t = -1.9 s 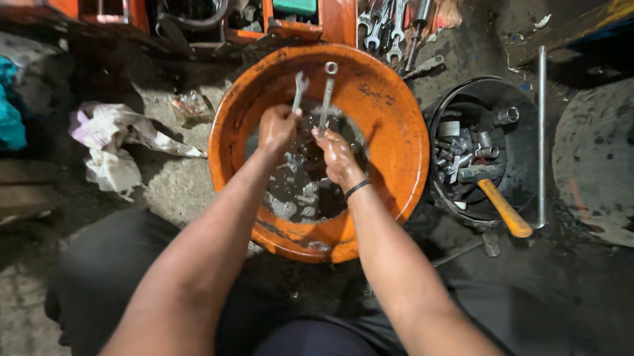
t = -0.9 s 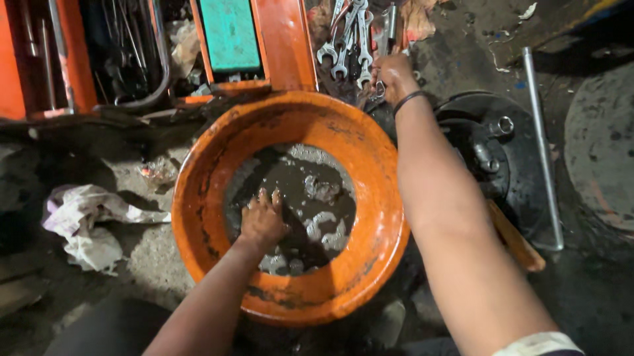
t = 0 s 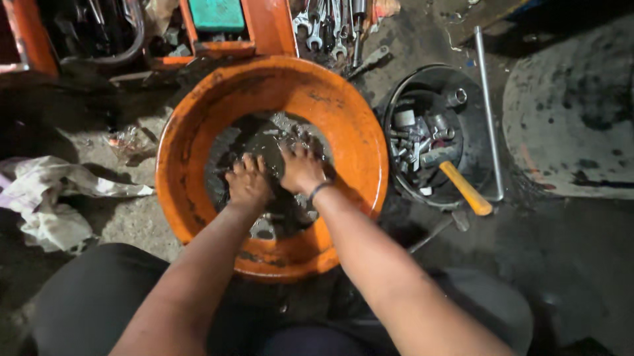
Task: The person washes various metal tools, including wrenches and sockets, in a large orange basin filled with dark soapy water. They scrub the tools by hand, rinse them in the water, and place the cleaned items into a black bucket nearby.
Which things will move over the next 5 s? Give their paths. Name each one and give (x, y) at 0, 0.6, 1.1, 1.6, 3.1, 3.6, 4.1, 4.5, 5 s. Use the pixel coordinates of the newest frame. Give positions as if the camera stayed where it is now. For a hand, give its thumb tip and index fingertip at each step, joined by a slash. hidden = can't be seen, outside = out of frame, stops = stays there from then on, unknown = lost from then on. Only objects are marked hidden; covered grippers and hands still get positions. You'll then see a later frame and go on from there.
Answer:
dark metal pliers: hidden hidden (277, 206) (275, 180) (247, 186) (257, 187) (262, 185) (256, 178) (249, 181)
gray scouring pad: hidden hidden hidden (298, 182) hidden (271, 163) (307, 153) (288, 163) (258, 180)
left hand: (265, 185)/(259, 156) (263, 211)/(261, 200) (274, 199)/(279, 192) (283, 187)/(283, 168) (256, 186)/(267, 178) (260, 197)/(265, 177) (269, 195)/(279, 175) (254, 183)/(268, 160) (251, 165)/(260, 163)
right hand: (288, 178)/(286, 142) (296, 189)/(299, 184) (311, 204)/(311, 192) (304, 186)/(309, 179) (291, 206)/(292, 196) (273, 163)/(266, 148) (307, 154)/(310, 145) (302, 199)/(304, 191) (250, 176)/(256, 175)

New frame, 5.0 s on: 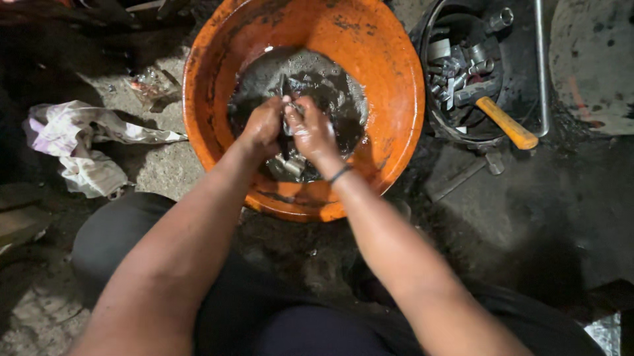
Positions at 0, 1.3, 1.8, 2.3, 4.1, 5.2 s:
dark metal pliers: (284, 117) (285, 107) (286, 103) (282, 89) hidden hidden
long chrome socket: (293, 166) (293, 166) (293, 166) (293, 166) (293, 166) (280, 126)
gray scouring pad: (294, 114) (316, 130) (305, 56) (335, 82) hidden (315, 160)
left hand: (285, 98)/(294, 97) (292, 95)/(298, 95) (299, 111)/(298, 91) (293, 92)/(296, 86) (305, 144)/(284, 108) (287, 120)/(288, 116)
right hand: (286, 109)/(291, 109) (319, 123)/(307, 114) (288, 71)/(285, 63) (324, 89)/(333, 86) (328, 70)/(329, 53) (322, 162)/(318, 148)

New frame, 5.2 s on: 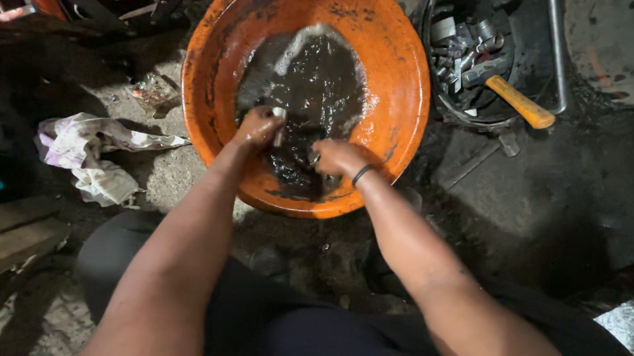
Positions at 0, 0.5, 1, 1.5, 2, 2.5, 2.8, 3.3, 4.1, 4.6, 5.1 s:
long chrome socket: (278, 126) (291, 112) (267, 102) (274, 110) (267, 109) (273, 112) (269, 109) (282, 121) (267, 110) (262, 107) (279, 126)
gray scouring pad: (315, 158) (333, 126) (286, 116) (296, 115) (337, 93) (357, 96) (315, 105) (311, 116) (306, 106) (303, 101) (322, 105)
left hand: (284, 119)/(286, 115) (287, 106)/(284, 107) (271, 86)/(276, 93) (269, 94)/(278, 101) (261, 86)/(270, 95) (264, 86)/(275, 98) (258, 87)/(266, 99) (293, 118)/(289, 112) (280, 100)/(271, 95) (278, 98)/(269, 94) (295, 122)/(290, 114)
right hand: (322, 160)/(318, 146) (326, 120)/(337, 125) (289, 130)/(289, 119) (293, 120)/(298, 118) (338, 83)/(350, 101) (379, 74)/(361, 75) (316, 113)/(321, 109) (324, 110)/(323, 86) (300, 139)/(298, 144) (328, 99)/(326, 100) (350, 89)/(334, 84)

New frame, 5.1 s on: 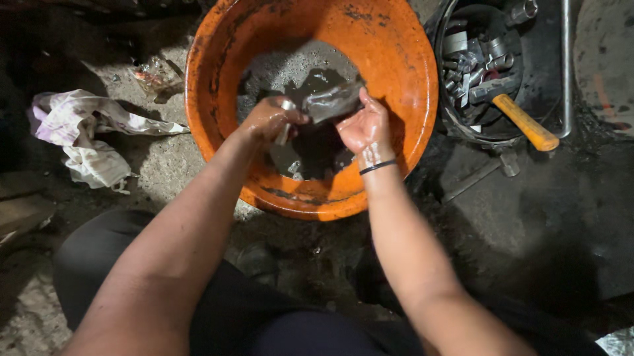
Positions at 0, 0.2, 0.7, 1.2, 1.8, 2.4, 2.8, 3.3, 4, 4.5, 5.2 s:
long chrome socket: (284, 121) (290, 104) (281, 97) (277, 118) (273, 113) (284, 103) (274, 114) (283, 111) (281, 109) (290, 110) (321, 134)
gray scouring pad: (332, 103) (332, 110) (317, 125) (343, 115) (292, 125) (300, 122) (297, 127) (294, 133) (363, 102) hidden hidden
left hand: (303, 117)/(298, 109) (307, 113)/(308, 95) (294, 99)/(291, 89) (275, 92)/(275, 99) (274, 96)/(272, 105) (279, 75)/(278, 83) (277, 91)/(270, 97) (289, 79)/(283, 88) (275, 88)/(284, 95) (296, 108)/(298, 95) (324, 143)/(324, 128)
right hand: (361, 90)/(346, 83) (349, 96)/(338, 85) (322, 118)/(316, 117) (338, 148)/(339, 147) (305, 154)/(296, 136) (303, 131)/(290, 104) (302, 149)/(291, 130) (288, 144)/(281, 138) (342, 132)/(356, 113) (330, 155)/(330, 140) (319, 93)/(332, 99)

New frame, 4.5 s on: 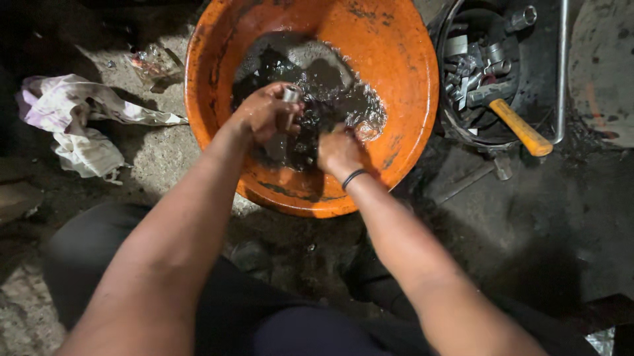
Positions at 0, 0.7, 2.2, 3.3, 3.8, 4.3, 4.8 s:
long chrome socket: (288, 107) (318, 132) (297, 98) (302, 96) (300, 97) (295, 91) (302, 87)
left hand: (295, 105)/(297, 92) (322, 141)/(321, 126) (290, 75)/(307, 91) (295, 76)/(304, 90) (294, 78)/(298, 91) (288, 75)/(290, 80) (299, 70)/(295, 70)
right hand: (327, 153)/(326, 138) (318, 91)/(330, 98) (314, 61)/(310, 63) (307, 124)/(305, 101) (296, 127)/(291, 101) (292, 123)/(293, 97) (315, 105)/(304, 91)

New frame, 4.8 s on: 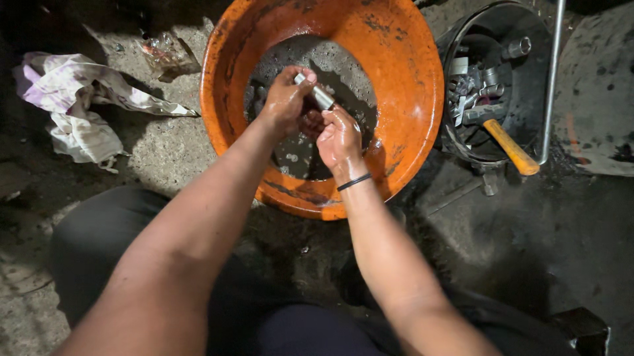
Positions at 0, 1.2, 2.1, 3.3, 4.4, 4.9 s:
long chrome socket: (315, 92) (294, 93) (317, 102) (316, 97) outside outside
gray scouring pad: hidden (357, 126) (341, 151) (358, 58) hidden hidden
left hand: (314, 75)/(310, 74) (294, 63)/(299, 79) (315, 119)/(326, 103) (325, 112)/(332, 92) (300, 110)/(296, 87) (302, 112)/(297, 101)
right hand: (327, 110)/(318, 96) (369, 106)/(372, 105) (348, 142)/(355, 133) (346, 65)/(355, 50) outside outside

